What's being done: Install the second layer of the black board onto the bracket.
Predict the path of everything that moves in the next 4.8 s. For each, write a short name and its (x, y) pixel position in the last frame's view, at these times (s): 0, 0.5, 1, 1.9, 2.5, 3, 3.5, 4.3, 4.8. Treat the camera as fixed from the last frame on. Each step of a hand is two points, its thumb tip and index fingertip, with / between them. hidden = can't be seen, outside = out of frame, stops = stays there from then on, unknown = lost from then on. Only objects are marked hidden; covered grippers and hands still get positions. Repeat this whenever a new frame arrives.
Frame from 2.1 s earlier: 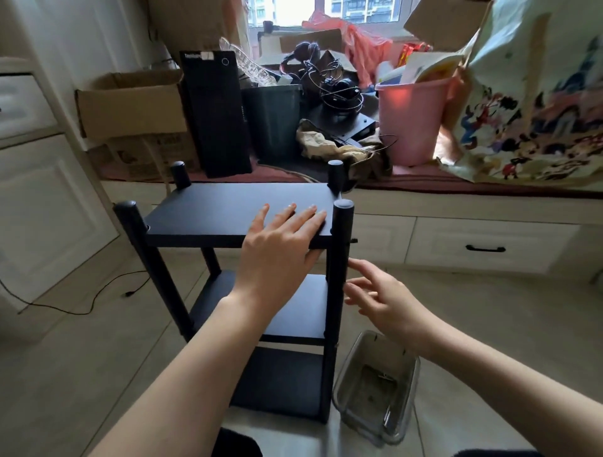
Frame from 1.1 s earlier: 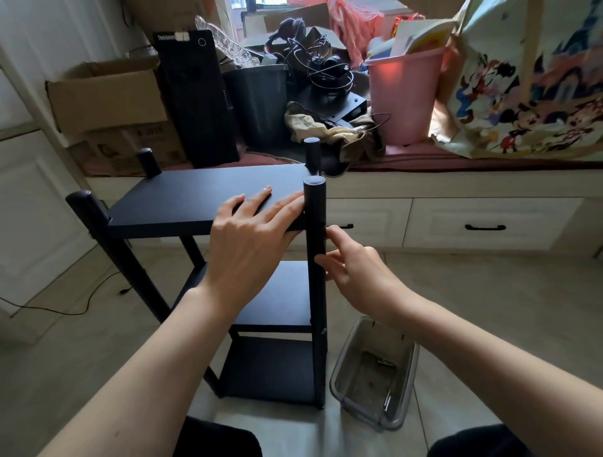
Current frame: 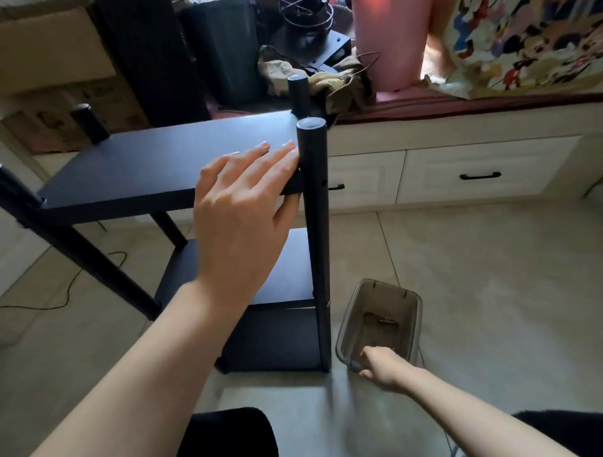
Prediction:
black three-tier shelf rack: (226, 250) (230, 250) (240, 239) (229, 235) (220, 257) (215, 281) (224, 271) stops
translucent gray plastic container: (379, 327) (385, 362) (385, 370) stops
silver bolt: hidden hidden hidden hidden hidden (351, 260) (347, 188) (348, 197) (339, 198)
left hand: (289, 178)/(287, 150) (287, 185)/(286, 159) (286, 187)/(287, 161) (287, 189)/(290, 160) (299, 197)/(294, 152) (281, 187)/(282, 242) (313, 193)/(318, 192) (300, 186)/(311, 182) (302, 186)/(316, 178)
right hand: (360, 370)/(367, 359) (385, 417)/(381, 407) (379, 369)/(382, 360) (373, 361)/(375, 373) (366, 321)/(361, 322) (368, 267)/(364, 263) (365, 202)/(360, 192) (364, 213)/(360, 202) (345, 213)/(343, 203)

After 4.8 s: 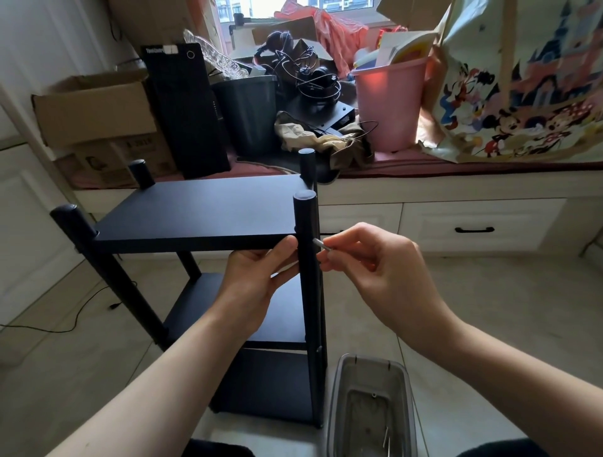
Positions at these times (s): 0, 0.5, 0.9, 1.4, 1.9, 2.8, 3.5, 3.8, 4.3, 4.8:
left hand: (294, 235)/(306, 229) (289, 233)/(305, 226) (289, 234)/(303, 227) (295, 230)/(310, 226) (294, 229)/(308, 224) (293, 231)/(307, 224) (293, 234)/(306, 227) (294, 251)/(282, 267) (320, 240)/(290, 223) (320, 233)/(294, 202)
right hand: (327, 257)/(325, 250) (314, 253)/(319, 249) (317, 249)/(319, 248) (321, 244)/(325, 249) (321, 245)/(326, 247) (315, 239)/(328, 237) (306, 241)/(320, 215) (312, 243)/(310, 211) (317, 207)/(293, 225) (305, 215)/(289, 218)

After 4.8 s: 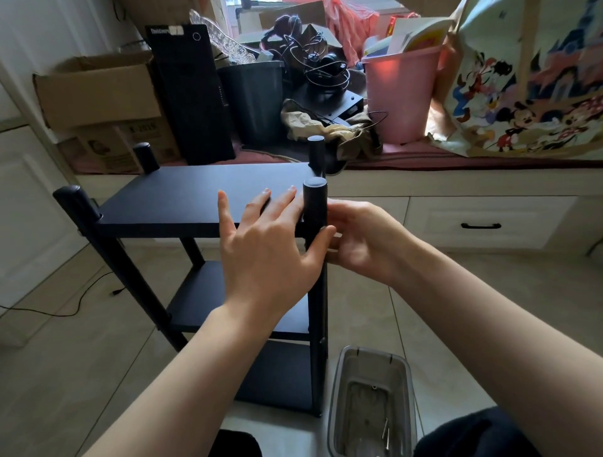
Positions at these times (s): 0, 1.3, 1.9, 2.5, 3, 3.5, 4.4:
black three-tier shelf rack: (234, 286) (245, 266) (261, 258) (266, 256) (260, 259) (248, 285) (119, 300)
left hand: (332, 222)/(304, 190) (328, 219)/(305, 207) (329, 218)/(307, 209) (334, 216)/(314, 208) (341, 215)/(322, 205) (347, 215)/(327, 196) (78, 172)/(52, 176)
right hand: (315, 204)/(299, 207) (369, 401)/(368, 396) (371, 396)/(367, 393) (373, 369)/(368, 364) (368, 311)/(368, 310) (322, 267)/(317, 276) (175, 214)/(174, 221)

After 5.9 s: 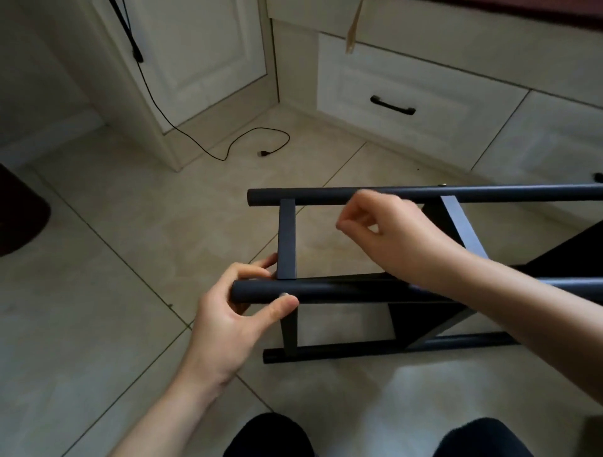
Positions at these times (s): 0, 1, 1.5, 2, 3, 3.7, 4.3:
black three-tier shelf rack: (424, 278) (414, 261) (406, 259) (407, 266) (406, 267) (407, 271) (406, 277)
silver bolt: (284, 296) (284, 305) (286, 304) (281, 330) (279, 330) (277, 338) (278, 351)
left hand: (298, 302)/(276, 278) (300, 307)/(311, 241) (301, 302)/(309, 244) (298, 325)/(305, 262) (299, 327)/(302, 254) (296, 333)/(299, 259) (298, 347)/(299, 270)
right hand: (339, 219)/(339, 224) (289, 205)/(295, 196) (324, 234)/(304, 237) (338, 272)/(326, 275) (285, 304)/(276, 314) (278, 310)/(272, 323) (279, 324)/(276, 334)

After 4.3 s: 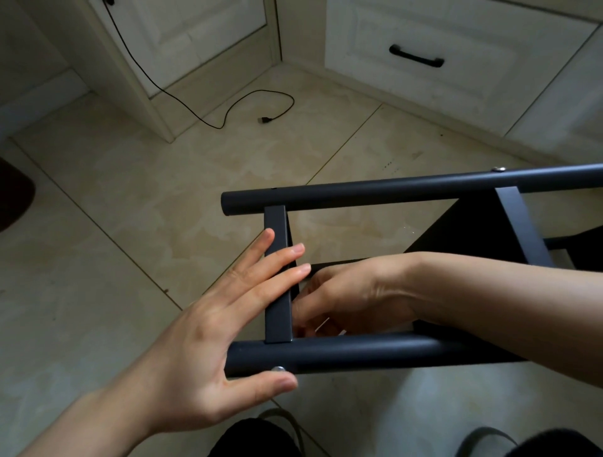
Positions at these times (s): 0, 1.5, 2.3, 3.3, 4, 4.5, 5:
black three-tier shelf rack: (450, 273) (452, 274) (453, 274) (452, 274) (451, 273) (453, 271) (513, 276)
silver bolt: (278, 369) (278, 369) (278, 369) (278, 369) (278, 368) (280, 364) (273, 355)
left hand: (305, 363)/(306, 262) (304, 361)/(306, 264) (303, 363)/(306, 264) (306, 361)/(307, 261) (306, 360)/(307, 263) (302, 357)/(305, 258) (319, 378)/(254, 271)
right hand: (281, 326)/(278, 338) (282, 327)/(288, 341) (278, 327)/(286, 338) (280, 324)/(278, 333) (283, 329)/(284, 339) (286, 318)/(281, 332) (336, 361)/(355, 357)

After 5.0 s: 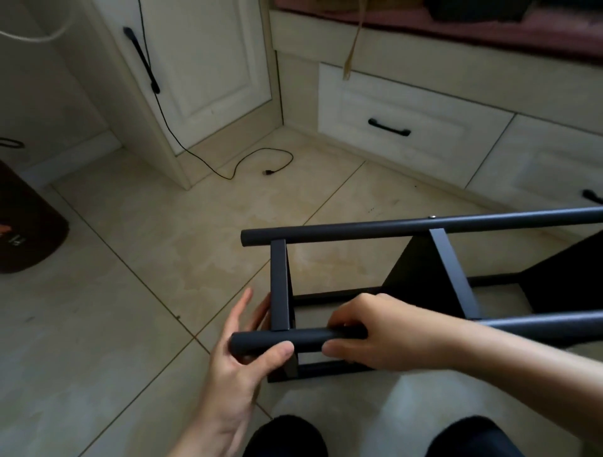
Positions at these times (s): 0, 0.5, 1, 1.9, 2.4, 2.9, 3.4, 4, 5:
black three-tier shelf rack: (429, 287) (444, 299) (478, 305) hidden hidden hidden hidden hidden hidden
silver bolt: (274, 346) (269, 342) (261, 162) hidden hidden hidden hidden hidden hidden
left hand: (305, 358)/(261, 288) (276, 319)/(277, 310) (262, 115)/(221, 81) unknown
right hand: (317, 347)/(331, 348) (309, 341)/(316, 326) (336, 179)/(343, 213) unknown

